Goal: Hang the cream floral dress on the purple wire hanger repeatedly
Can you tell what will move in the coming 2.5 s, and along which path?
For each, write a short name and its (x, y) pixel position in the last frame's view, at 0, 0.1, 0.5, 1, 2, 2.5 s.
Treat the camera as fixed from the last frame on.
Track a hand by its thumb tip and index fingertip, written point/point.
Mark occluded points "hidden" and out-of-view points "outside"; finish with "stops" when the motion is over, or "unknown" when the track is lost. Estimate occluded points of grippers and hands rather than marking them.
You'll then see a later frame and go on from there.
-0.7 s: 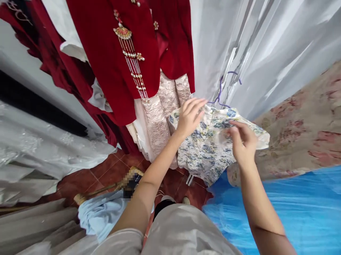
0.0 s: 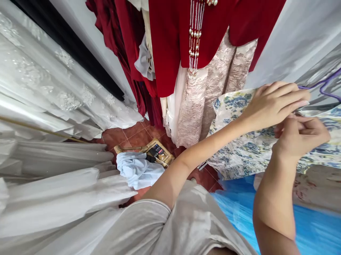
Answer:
cream floral dress: (253, 142) (254, 145) (259, 138) (258, 149) (230, 184) (224, 155)
left hand: (277, 119)/(253, 131) (285, 115)/(259, 128) (249, 68)/(243, 73) (226, 125)/(223, 127) (228, 176)/(220, 174) (215, 116)/(213, 117)
right hand: (290, 115)/(288, 122) (288, 117)/(284, 123) (251, 137)/(250, 145) (250, 144)/(264, 131) (260, 180)/(254, 182) (313, 173)/(304, 168)

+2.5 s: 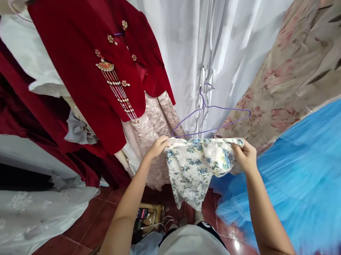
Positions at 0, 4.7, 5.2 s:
cream floral dress: (196, 166) (172, 172) (189, 141)
right hand: (232, 145)/(229, 144) (174, 138)/(174, 142) (214, 156)/(212, 149)

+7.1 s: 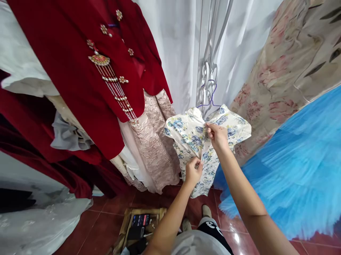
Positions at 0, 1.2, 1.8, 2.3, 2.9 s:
cream floral dress: (202, 145) (203, 142) (206, 146) (209, 154) (215, 174)
left hand: (202, 162)/(201, 166) (202, 108)/(204, 110) (158, 123)/(158, 124) (189, 135)/(189, 138) (221, 172)/(215, 161)
right hand: (206, 124)/(206, 128) (205, 120)/(206, 127) (203, 152)/(206, 157) (208, 159)/(210, 164) (218, 162)/(215, 167)

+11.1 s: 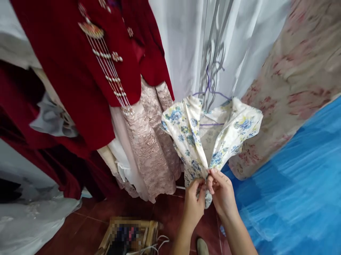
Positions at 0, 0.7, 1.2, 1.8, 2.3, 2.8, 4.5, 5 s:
cream floral dress: (207, 142) (215, 145) (218, 133) (204, 128) (208, 148) (229, 166) (197, 148) (208, 139)
left hand: (205, 186)/(210, 187) (219, 186)/(222, 190) (204, 117)/(204, 108) (171, 87)/(171, 92) (182, 130)/(183, 135) unknown
right hand: (212, 168)/(209, 174) (221, 91)/(219, 102) (221, 96)/(219, 105) (207, 139)/(210, 146) (192, 148)/(193, 146) (246, 134)/(250, 138) (205, 132)/(190, 140) (212, 178)/(198, 157)

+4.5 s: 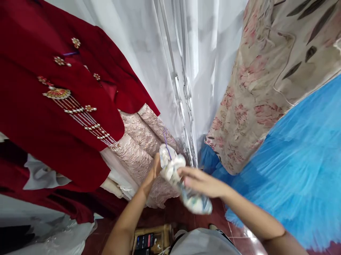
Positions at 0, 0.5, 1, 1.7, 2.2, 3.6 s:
cream floral dress: (182, 181) (192, 167) (187, 160) (190, 151) (190, 152) (187, 155)
right hand: (183, 180)/(174, 181) (194, 217)/(182, 197) (201, 177)/(198, 181) (186, 152)/(190, 155) (188, 163)/(190, 166) (188, 130)/(188, 134)

